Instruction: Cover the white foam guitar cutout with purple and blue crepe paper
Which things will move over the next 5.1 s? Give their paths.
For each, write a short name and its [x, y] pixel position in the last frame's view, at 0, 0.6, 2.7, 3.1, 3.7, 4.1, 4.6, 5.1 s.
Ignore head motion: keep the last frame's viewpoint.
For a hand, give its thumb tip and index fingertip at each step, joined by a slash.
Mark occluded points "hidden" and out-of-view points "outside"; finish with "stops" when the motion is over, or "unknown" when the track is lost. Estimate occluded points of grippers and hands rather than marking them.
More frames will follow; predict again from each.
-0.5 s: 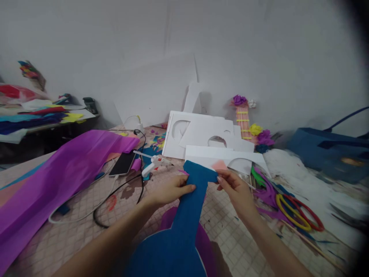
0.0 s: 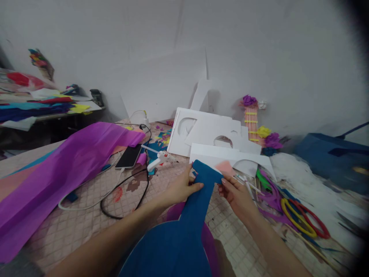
white foam guitar cutout with blue covering: [176, 242] [179, 246] [195, 251] [189, 244] [172, 236] [159, 229] [161, 232] [161, 238]
purple guitar-shaped crepe paper: [205, 240] [187, 200] [177, 225] [212, 257] stops
left hand: [205, 186]/[200, 167] [196, 192]/[198, 177] [201, 171]/[194, 183] [210, 189]/[211, 189] [208, 189]/[211, 186] [209, 175]/[221, 191] [208, 181]/[218, 196] [207, 180]/[216, 190]
right hand: [221, 179]/[219, 177] [229, 176]/[229, 179] [221, 180]/[220, 184] [230, 175]/[223, 179] [227, 175]/[226, 170] [224, 176]/[223, 180] [229, 176]/[224, 178] [222, 183]/[223, 179]

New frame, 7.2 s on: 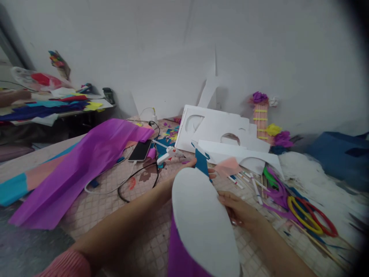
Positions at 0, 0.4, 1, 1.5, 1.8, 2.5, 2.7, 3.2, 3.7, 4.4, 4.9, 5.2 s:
white foam guitar cutout with blue covering: [202, 209] [175, 215] [180, 223] [183, 215] [215, 205] [206, 219] [201, 223] [194, 223] [201, 213] [207, 198] [202, 198] [203, 200]
left hand: [199, 159]/[212, 169] [202, 165]/[211, 174] [217, 179]/[227, 190] [202, 156]/[208, 160] [206, 161]/[209, 169] [181, 204]/[185, 191] [185, 186]/[189, 187] [194, 196]/[196, 177] [205, 185]/[209, 170] [204, 185]/[201, 179] [194, 183]/[191, 172] [194, 182]/[191, 173]
right hand: [215, 197]/[212, 203] [226, 178]/[219, 188] [235, 170]/[234, 176] [228, 181]/[218, 191] [236, 194]/[230, 194] [218, 197]/[215, 204] [214, 202]/[211, 211] [216, 190]/[212, 186] [218, 168]/[215, 164] [244, 169]/[241, 170] [275, 185]/[280, 185] [281, 182]/[287, 183]

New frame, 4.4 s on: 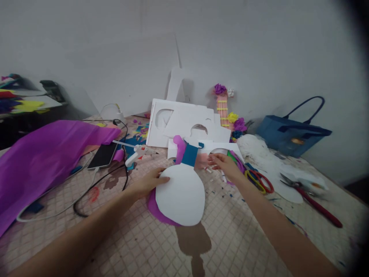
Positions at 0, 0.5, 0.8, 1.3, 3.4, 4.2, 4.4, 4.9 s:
white foam guitar cutout with blue covering: [182, 189] [178, 191] [179, 192] [179, 192] [179, 204] stops
purple crepe paper offcut: [238, 165] [238, 165] [238, 165] [238, 165] hidden [209, 179] [211, 187] [225, 214]
scissors with red and yellow handles: [258, 179] [258, 179] [258, 179] [258, 179] [273, 176] [260, 184] stops
left hand: [173, 179]/[173, 173] [165, 179]/[163, 168] stops
right hand: [210, 156]/[208, 157] [235, 165]/[238, 164] [239, 161]/[243, 161] [240, 161]/[244, 162] [268, 180]/[272, 172] [230, 167]/[209, 174] [219, 163]/[208, 165] [215, 175]/[217, 178]

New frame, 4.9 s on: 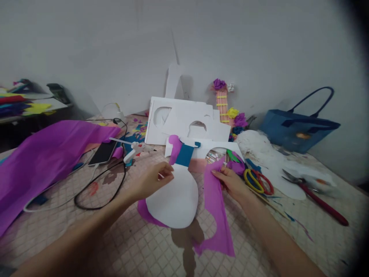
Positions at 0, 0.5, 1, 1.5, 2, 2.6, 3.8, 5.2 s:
white foam guitar cutout with blue covering: [175, 194] [174, 192] [172, 191] [173, 190] [181, 190] [186, 196] [180, 186] [167, 173]
purple crepe paper offcut: [216, 208] [212, 218] [205, 212] [205, 210] [210, 211] [210, 211] [212, 215] [215, 207]
left hand: [175, 177]/[174, 173] [164, 179]/[165, 170] [167, 176]/[167, 170] [167, 176]/[168, 171] [177, 170]/[175, 155] [191, 175]/[185, 155] [168, 169]/[176, 161] [163, 168]/[168, 163]
right hand: [210, 170]/[212, 174] [198, 184]/[198, 182] [205, 184]/[202, 184] [206, 183]/[203, 181] [204, 180]/[202, 178] [203, 180]/[200, 176] [205, 179]/[205, 177] [213, 172]/[213, 175]

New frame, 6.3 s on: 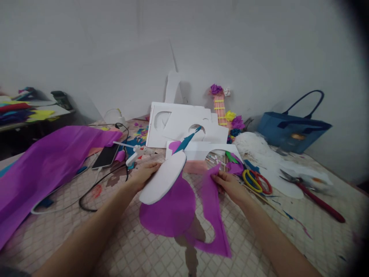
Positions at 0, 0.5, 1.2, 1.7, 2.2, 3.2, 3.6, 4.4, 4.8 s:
white foam guitar cutout with blue covering: [166, 174] [165, 173] [171, 178] [172, 181] [172, 186] [172, 191] [173, 191] [173, 196] [173, 196]
purple crepe paper offcut: [213, 211] [214, 209] [203, 167] stops
blue crepe paper offcut: [251, 167] [251, 167] [251, 167] [251, 167] [251, 167] [251, 167] [252, 172] [229, 165] [205, 167]
scissors with red and yellow handles: [255, 180] [255, 180] [255, 180] [255, 180] [254, 179] [239, 179] stops
left hand: [164, 167]/[165, 169] [163, 167]/[164, 168] [165, 169]/[166, 170] [164, 168]/[164, 170] [162, 170]/[163, 172] [162, 173]/[162, 176] [162, 171]/[162, 171] [201, 173]/[202, 170] [195, 165]/[187, 169]
right hand: [210, 175]/[212, 181] [211, 173]/[212, 179] [245, 156]/[246, 155] [254, 163]/[257, 163] [249, 176]/[255, 174] [258, 165]/[261, 167] [253, 158]/[255, 158] [236, 156]/[236, 158] [229, 162]/[224, 160]

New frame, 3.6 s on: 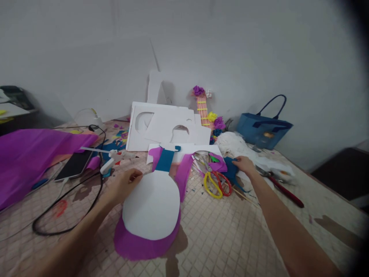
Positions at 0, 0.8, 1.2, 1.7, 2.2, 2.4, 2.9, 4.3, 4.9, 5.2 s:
white foam guitar cutout with blue covering: [153, 199] [146, 209] stops
blue crepe paper offcut: [232, 171] [205, 168] [182, 171] [171, 176] [176, 177] [173, 172] [166, 174] stops
left hand: [142, 177]/[143, 177] [181, 176]/[182, 173] [176, 169]/[169, 173] [164, 161]/[163, 162] [167, 163]/[165, 164] [158, 156]/[157, 158] [156, 157]/[155, 157] [154, 167]/[152, 154] [156, 165]/[156, 159] [153, 160]/[150, 154]
right hand: [233, 157]/[234, 157] [216, 157]/[216, 159] [209, 163]/[205, 161] [193, 187]/[188, 193] [185, 195]/[184, 191] [187, 195]/[184, 191] [178, 204]/[182, 204] [190, 148]/[190, 146] [210, 177]/[217, 168] [212, 179]/[216, 163]

